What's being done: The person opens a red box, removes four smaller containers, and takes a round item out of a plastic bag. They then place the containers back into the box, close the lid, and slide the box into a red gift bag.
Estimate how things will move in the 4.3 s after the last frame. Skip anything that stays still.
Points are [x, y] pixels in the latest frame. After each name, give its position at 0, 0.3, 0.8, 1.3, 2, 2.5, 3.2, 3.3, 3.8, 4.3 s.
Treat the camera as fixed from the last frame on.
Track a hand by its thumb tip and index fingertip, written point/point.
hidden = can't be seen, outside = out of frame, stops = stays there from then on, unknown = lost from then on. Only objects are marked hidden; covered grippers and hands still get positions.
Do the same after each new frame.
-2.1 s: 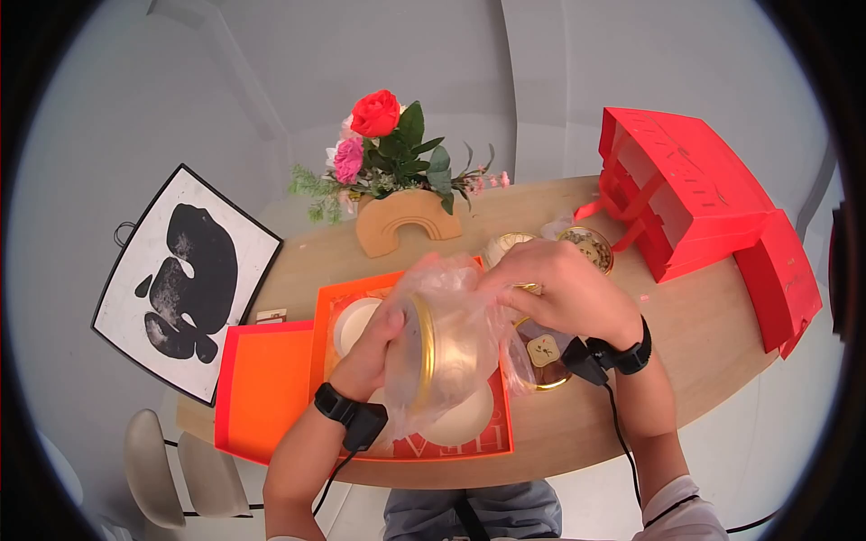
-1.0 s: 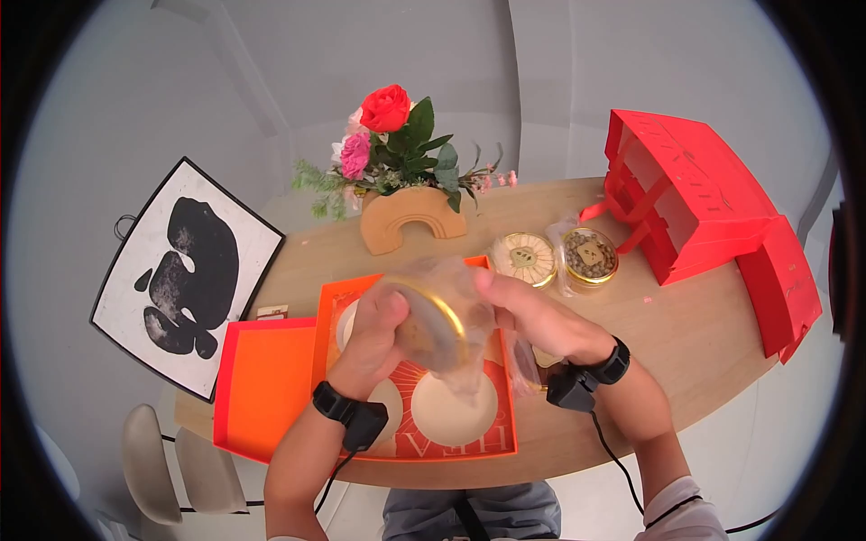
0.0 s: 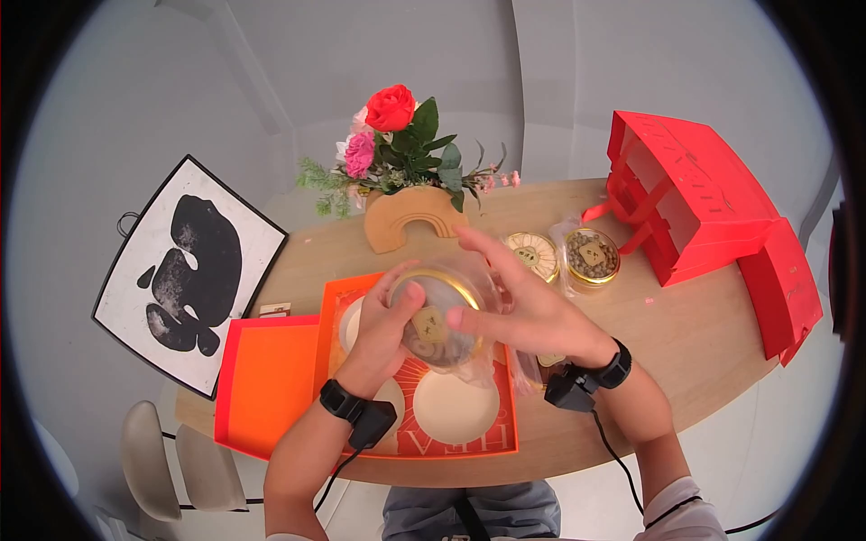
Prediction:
gold-rimmed jar of pale gray pieces in plastic wrap: [437, 318] [441, 320] [445, 318] [453, 316] [447, 339] [368, 305] [365, 321] [365, 318] [370, 320] [374, 322]
left hand: [415, 283]/[421, 262] [419, 288]/[424, 264] [422, 295]/[423, 261] [428, 306]/[428, 258] [441, 351]/[449, 258] [362, 284]/[365, 256] [361, 294]/[365, 289] [361, 291]/[365, 288] [369, 298]/[359, 288] [401, 316]/[367, 287]
right hand: [454, 314]/[463, 232] [455, 329]/[459, 267] [464, 325]/[457, 277] [472, 340]/[472, 294] [469, 340]/[461, 299] [479, 282]/[480, 238] [500, 272]/[491, 245] [502, 270]/[493, 247] [517, 254]/[510, 239] [552, 256]/[553, 226]

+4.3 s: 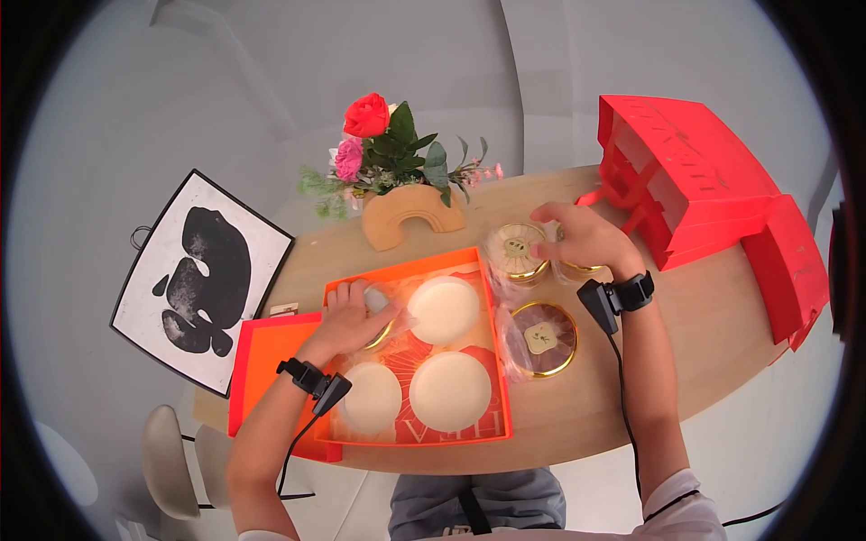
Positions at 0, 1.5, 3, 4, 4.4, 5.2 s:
gold-rimmed jar of pale gray pieces in plastic wrap: [371, 316] [347, 317] stops
gold-rimmed jar of dark herbs in plastic wrap: [580, 258] [544, 222] [478, 301] [474, 288] [475, 290] [514, 259]
left hand: [396, 309]/[366, 284] [433, 298]/[440, 267] [387, 288]/[407, 250] [353, 273]/[390, 248] [369, 276]/[379, 272] [374, 280]/[376, 270]
right hand: [537, 244]/[539, 215] [546, 254]/[536, 181] [498, 337]/[458, 254] [491, 321]/[476, 254] [490, 324]/[477, 253] [527, 298]/[514, 214]

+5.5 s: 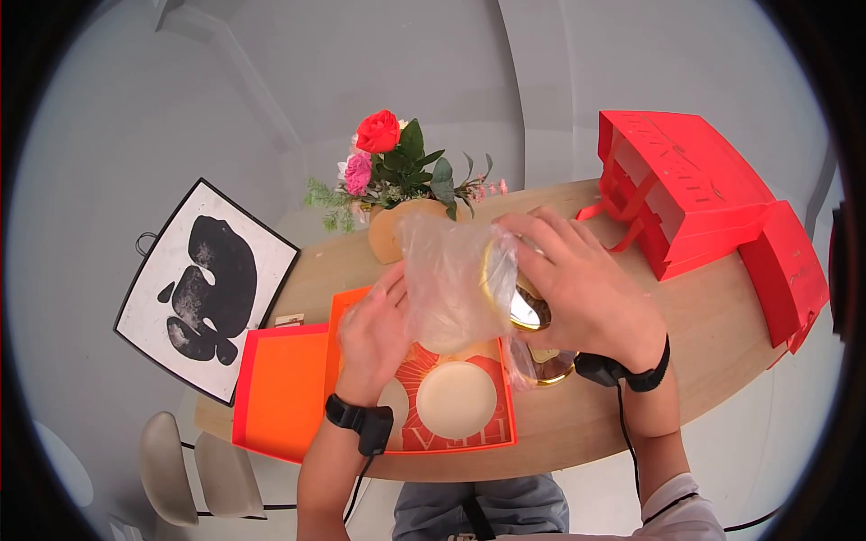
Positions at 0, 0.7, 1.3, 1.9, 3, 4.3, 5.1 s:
gold-rimmed jar of dark herbs in plastic wrap: [516, 284] [492, 288] [485, 288] [466, 300] [441, 319] [427, 327] [420, 296]
left hand: [381, 288]/[409, 261] [417, 311]/[422, 279] [427, 319]/[422, 276] [438, 321]/[426, 267] [414, 330]/[425, 290] [398, 308]/[425, 285] [384, 289]/[422, 270]
right hand: [530, 321]/[508, 247] [507, 323]/[471, 265] [502, 328]/[465, 264] [487, 329]/[441, 252] [462, 392]/[434, 236] [514, 223]/[512, 228] [468, 311]/[484, 258]

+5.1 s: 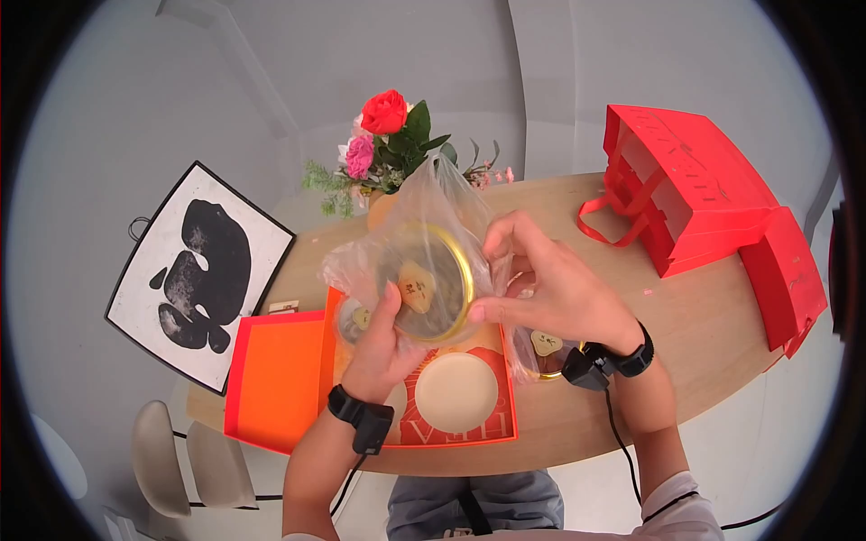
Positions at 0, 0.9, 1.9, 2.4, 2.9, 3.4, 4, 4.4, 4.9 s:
gold-rimmed jar of dark herbs in plastic wrap: [425, 284] [414, 295] [446, 288] [457, 295] [450, 293] [433, 271] [433, 289] [449, 299] [451, 299]
left hand: [387, 276]/[425, 258] [386, 292]/[433, 266] [421, 305]/[436, 260] [430, 312]/[437, 256] [426, 308]/[432, 256] [408, 278]/[413, 244] [407, 276]/[394, 256] [419, 284]/[420, 266] [423, 287]/[421, 268]
right hand: [477, 301]/[494, 246] [483, 275]/[493, 269] [534, 211]/[535, 184] [466, 300]/[455, 217] [463, 290]/[449, 229] [465, 275]/[474, 233] [477, 273]/[482, 246] [506, 251]/[508, 218] [510, 254]/[509, 222]

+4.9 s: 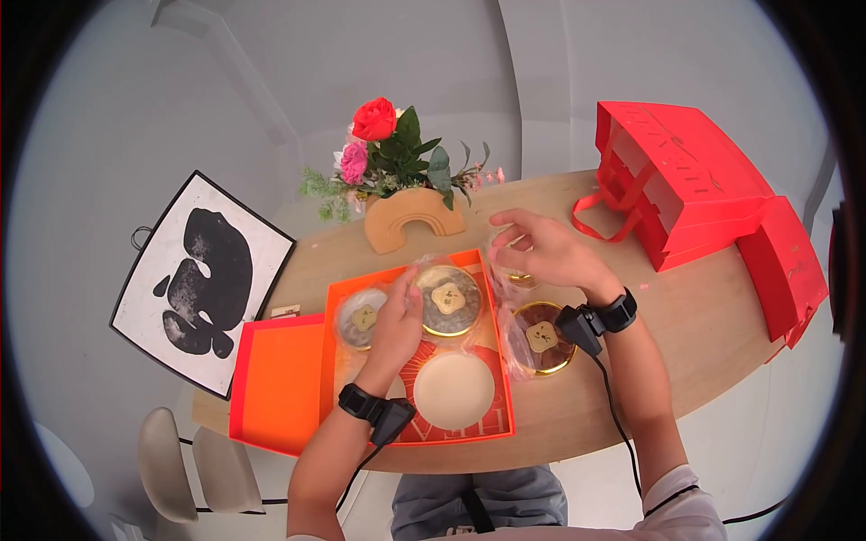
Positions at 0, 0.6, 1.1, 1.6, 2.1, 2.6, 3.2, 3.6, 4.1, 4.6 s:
gold-rimmed jar of dark herbs in plastic wrap: [447, 299] [445, 301] [444, 302] [445, 303] [445, 302] [452, 304] [455, 301] [452, 300] [451, 303] [443, 318]
gold-rimmed jar of cream ginseng slices in plastic wrap: [517, 262] [517, 262] [517, 262] [516, 251] [513, 254] [515, 254] [527, 253] [527, 254] [526, 255] [532, 234]
left hand: [418, 288]/[416, 270] [418, 297]/[425, 264] [412, 317]/[420, 264] [414, 303]/[412, 271] [415, 302]/[422, 274] [451, 345]/[459, 266] [456, 347]/[470, 272] [453, 345]/[468, 272] [459, 346]/[464, 267] [473, 314]/[460, 246]
right hand: [501, 253]/[500, 221] [502, 252]/[501, 227] [511, 245]/[508, 225] [524, 274]/[515, 217] [520, 291]/[509, 226] [528, 294]/[514, 223] [532, 288]/[520, 223] [535, 288]/[522, 226] [537, 289]/[524, 225] [536, 273]/[523, 201]

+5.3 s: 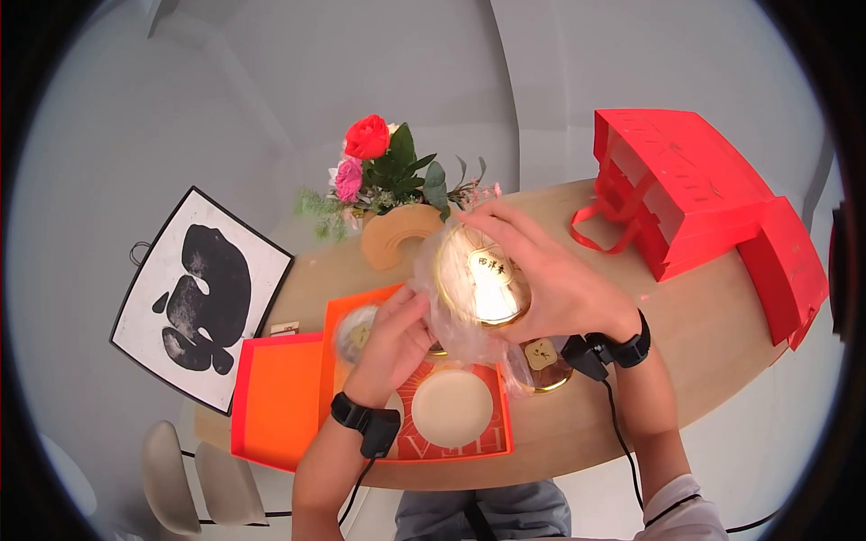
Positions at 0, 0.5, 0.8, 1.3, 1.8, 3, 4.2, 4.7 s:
gold-rimmed jar of cream ginseng slices in plastic wrap: [480, 275] [473, 275] [474, 268] [471, 267] [462, 272] [445, 281] [449, 275] [426, 264]
left hand: [420, 294]/[437, 273] [387, 277]/[414, 255] [419, 294]/[413, 255] [431, 304]/[422, 254] [425, 301]/[424, 263] [397, 287]/[419, 271] [420, 297]/[429, 267] [389, 284]/[419, 264]
right hand: [500, 325]/[468, 220] [492, 317]/[459, 221] [491, 313]/[462, 213] [487, 308]/[465, 204] [479, 311]/[447, 222] [462, 331]/[460, 209] [457, 312]/[479, 251] [478, 312]/[468, 276]

